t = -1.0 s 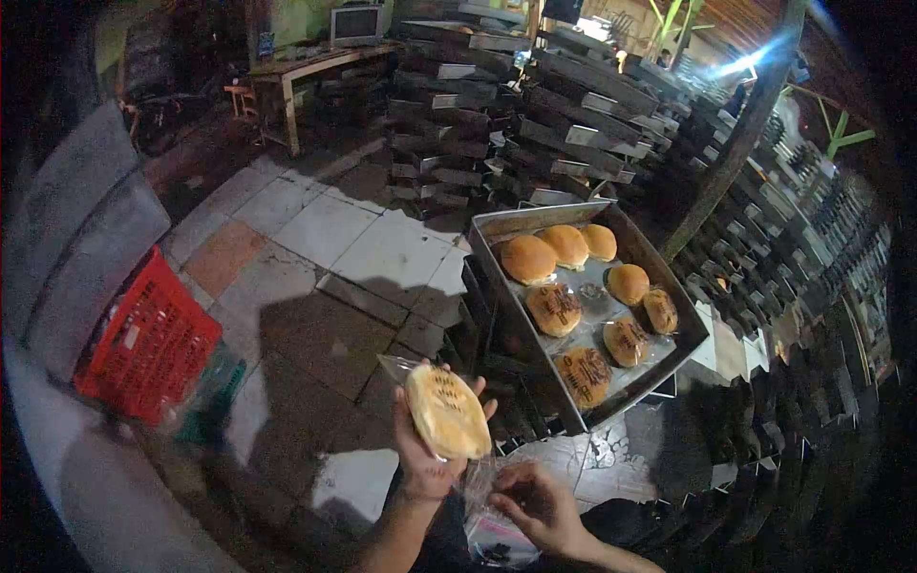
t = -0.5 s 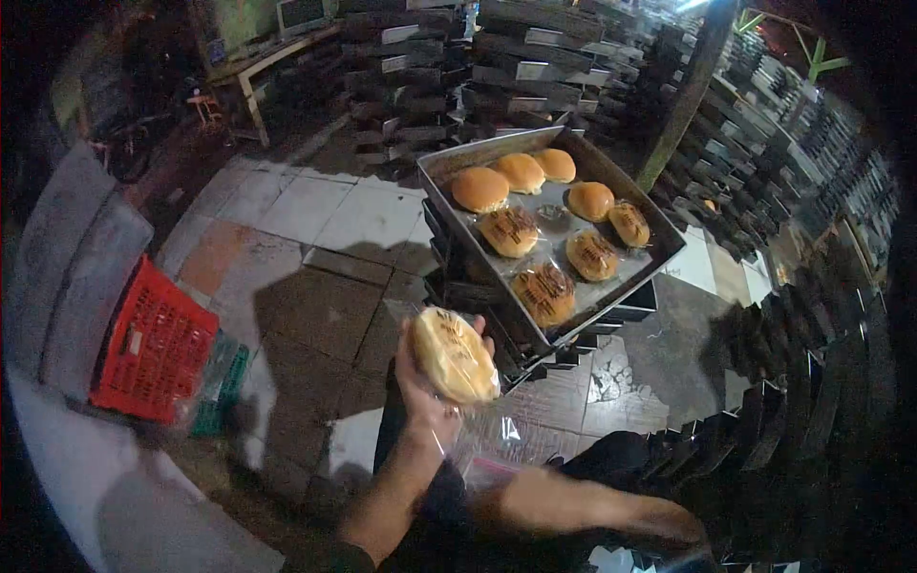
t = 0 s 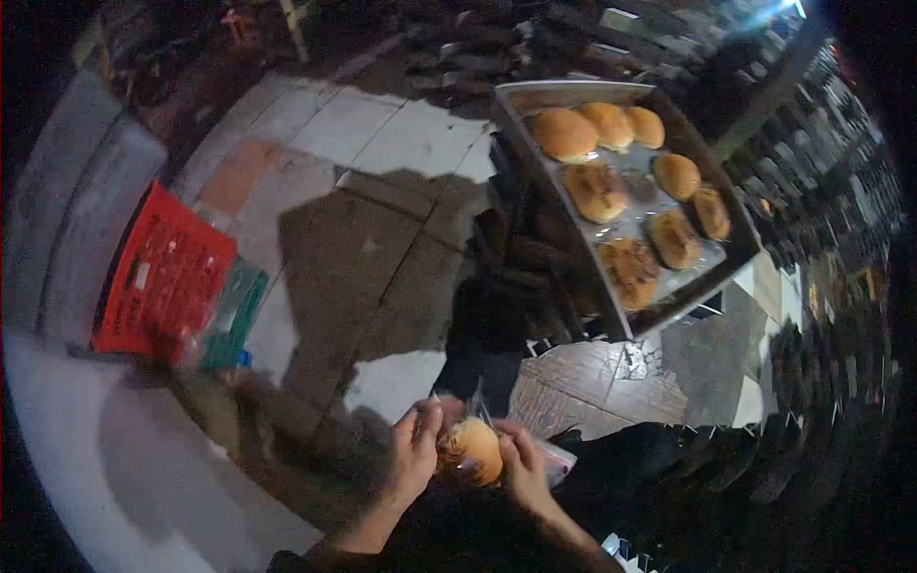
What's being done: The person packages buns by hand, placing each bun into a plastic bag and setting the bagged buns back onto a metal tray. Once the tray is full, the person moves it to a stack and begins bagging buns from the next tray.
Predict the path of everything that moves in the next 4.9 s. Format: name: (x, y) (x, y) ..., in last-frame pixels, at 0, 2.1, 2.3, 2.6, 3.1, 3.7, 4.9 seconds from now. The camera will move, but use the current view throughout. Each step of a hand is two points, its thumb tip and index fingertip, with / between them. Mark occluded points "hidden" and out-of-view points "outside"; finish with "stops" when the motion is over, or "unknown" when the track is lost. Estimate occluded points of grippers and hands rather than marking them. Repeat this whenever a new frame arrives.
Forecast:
round golden bun: (470, 451) (649, 178) (631, 175) stops
round golden bun: (676, 175) (676, 175) (676, 175) (676, 175) (676, 175) (676, 176) (561, 430)
clear printed plastic bag: (467, 441) (651, 176) (631, 175) stops
clear printed plastic bag: hidden hidden hidden (521, 455) (536, 439) (492, 308) (552, 356)
left hand: (441, 410)/(446, 400) (433, 442)/(450, 435) (414, 434)/(429, 424) (515, 420)/(521, 418) (474, 357)/(540, 387) (459, 352)/(471, 351) (495, 428)/(490, 389)
right hand: (508, 432)/(504, 418) (745, 199)/(752, 198) (545, 450)/(542, 430) (530, 473)/(534, 460) (599, 471)/(582, 455) (666, 148)/(674, 144) (526, 526)/(570, 459)

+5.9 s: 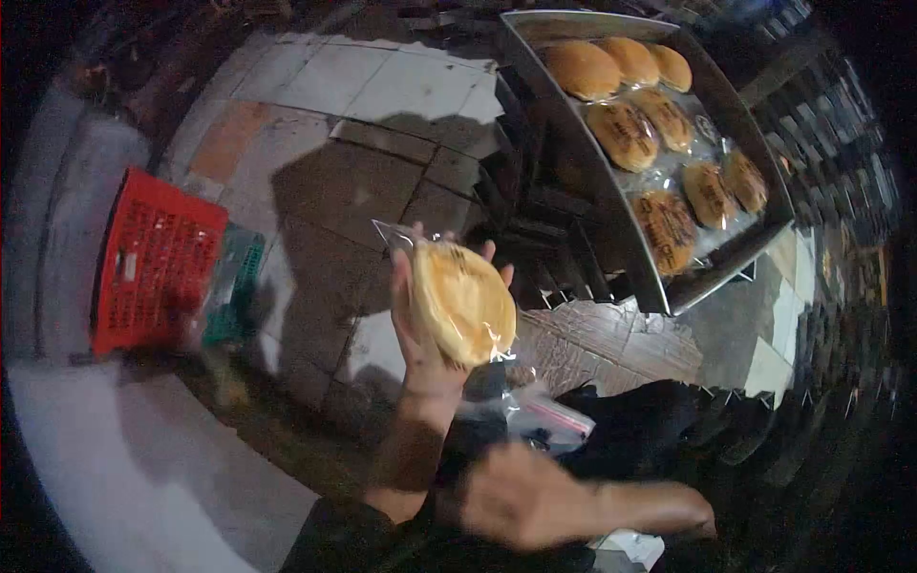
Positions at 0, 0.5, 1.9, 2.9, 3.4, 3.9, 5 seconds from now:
round golden bun: (463, 302) (526, 324) (492, 448) (747, 115) (721, 126) stops
clear printed plastic bag: (460, 305) (511, 310) (491, 448) (743, 114) (721, 126) stops
clear printed plastic bag: hidden hidden hidden hidden (542, 435) (533, 431) (435, 238)
left hand: (392, 255)/(428, 222) (449, 317)/(519, 240) (474, 503)/(464, 497) (376, 489)/(399, 469) (534, 402)/(537, 401) (503, 423)/(506, 409) (400, 286)/(416, 285)
right hand: (488, 517)/(478, 502) (595, 448)/(602, 434) (569, 463)/(576, 458) (841, 204)/(845, 196) (537, 449)/(541, 424) (561, 425)/(558, 407) (549, 31)/(556, 28)

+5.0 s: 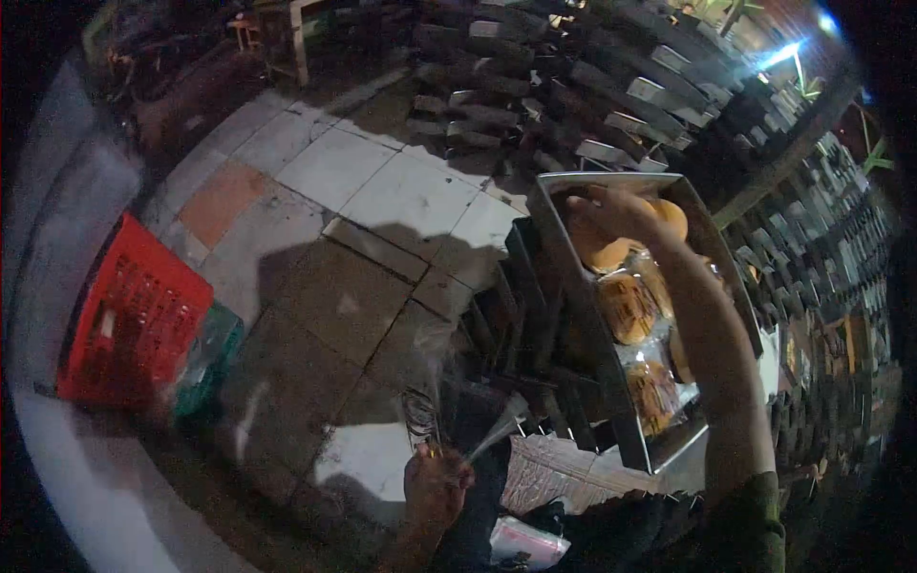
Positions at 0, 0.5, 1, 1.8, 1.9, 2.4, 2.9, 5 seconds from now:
round golden bun: (602, 244) (679, 305) (633, 505) (506, 471) (443, 441) (467, 460) (503, 536) (594, 230)
clear printed plastic bag: (451, 405) (495, 388) (540, 407) (484, 446) (432, 421) (451, 444) (492, 511) (594, 230)
left hand: (415, 446)/(432, 447) (461, 451)/(475, 452) outside/(536, 519) (460, 491)/(527, 468) (420, 473)/(472, 446) (456, 498)/(494, 458) outside/(524, 553) (420, 549)/(423, 533)
right hand: (579, 201)/(583, 193) (724, 275)/(687, 258) outside/(684, 528) outside outside (523, 560)/(513, 548) (567, 555)/(560, 548) (542, 534)/(544, 518)

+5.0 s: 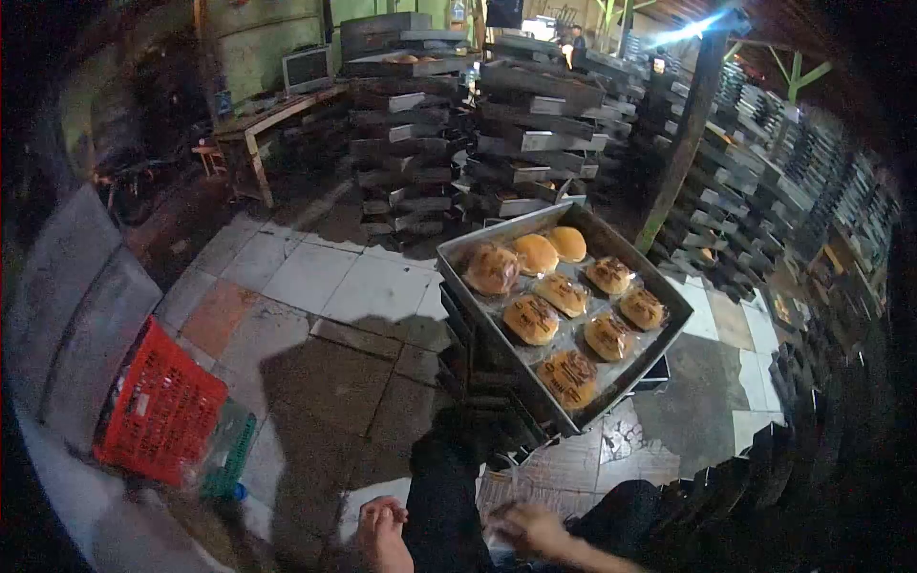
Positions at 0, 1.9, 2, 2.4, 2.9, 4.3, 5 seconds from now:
round golden bun: (533, 254) (557, 258) (560, 252) (576, 239) (583, 427) (535, 470) (426, 477)
clear printed plastic bag: hidden (443, 389) (437, 420) (463, 414) (492, 453) (551, 467) (424, 475)
left hand: (389, 507)/(393, 498) (433, 437)/(450, 439) (472, 458)/(467, 457) (444, 432)/(455, 427) (472, 455)/(469, 442) (528, 475)/(525, 443) (395, 447)/(428, 431)
right hand: (518, 515)/(516, 501) (520, 238)/(518, 232) (516, 229)/(521, 233) (568, 225)/(563, 227) (591, 414)/(597, 376) (574, 557)/(564, 480) (466, 535)/(443, 508)

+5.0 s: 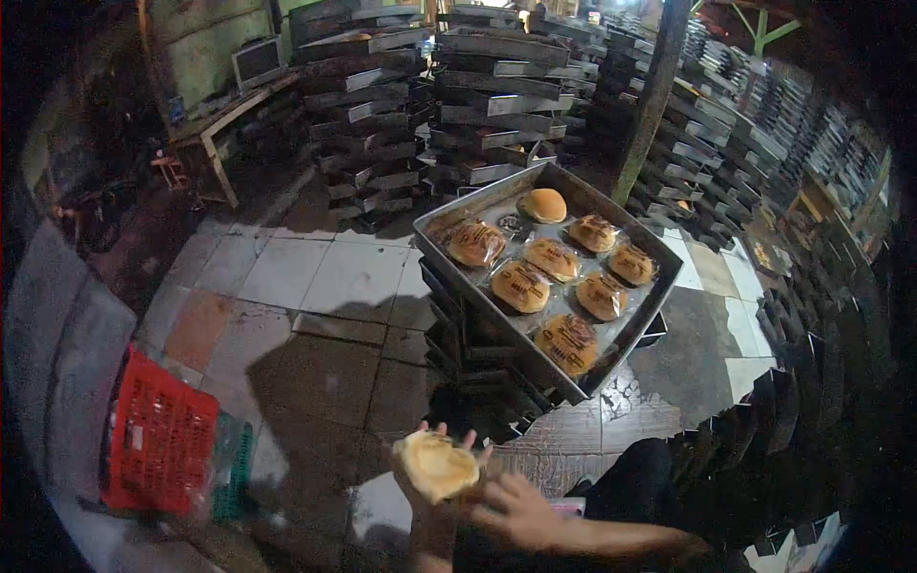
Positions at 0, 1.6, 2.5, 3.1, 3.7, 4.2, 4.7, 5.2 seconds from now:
round golden bun: (436, 466) (436, 428) (505, 503) (470, 514) (442, 469) (548, 404) (512, 216) (512, 216)
clear printed plastic bag: (436, 466) (436, 431) (501, 493) (470, 508) (442, 472) (548, 404) (512, 216) (512, 216)
left hand: (399, 440)/(431, 418) (472, 425)/(500, 402) (446, 503)/(461, 482) (472, 519)/(469, 503) (423, 494)/(419, 499) (376, 571)/(391, 532) outside (543, 506)/(545, 509)
right hand: (490, 522)/(462, 499) (606, 506)/(595, 487) (528, 474)/(519, 450) (556, 488)/(554, 486) (514, 468)/(518, 481) (571, 449)/(589, 381) (547, 465)/(548, 453) (548, 524)/(547, 517)

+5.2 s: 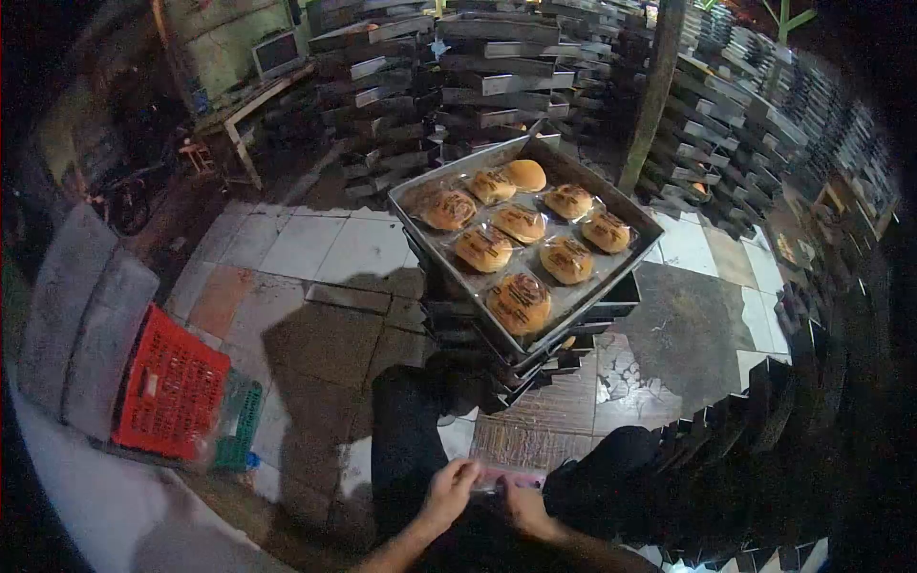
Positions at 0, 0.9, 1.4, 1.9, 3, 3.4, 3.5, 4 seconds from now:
round golden bun: (524, 175) (524, 175) (527, 174) (513, 288) (440, 405) (374, 373) (368, 374) (387, 382)
clear printed plastic bag: (494, 478) (405, 334) (410, 302) (452, 335) (439, 408) (363, 379) (361, 381) (377, 376)
left hand: (476, 461)/(483, 467) (382, 350)/(386, 358) (374, 347)/(380, 346) (394, 358)/(398, 354) (396, 383)/(443, 363) (315, 360)/(348, 331) (310, 360)/(342, 332) (322, 388)/(357, 364)
right hand: (502, 491)/(503, 484) (548, 208)/(545, 203) (521, 149)/(524, 160) (521, 242)/(523, 241) (466, 484)/(448, 449) (413, 415)/(423, 392) (412, 423)/(419, 406) (436, 426)/(438, 369)

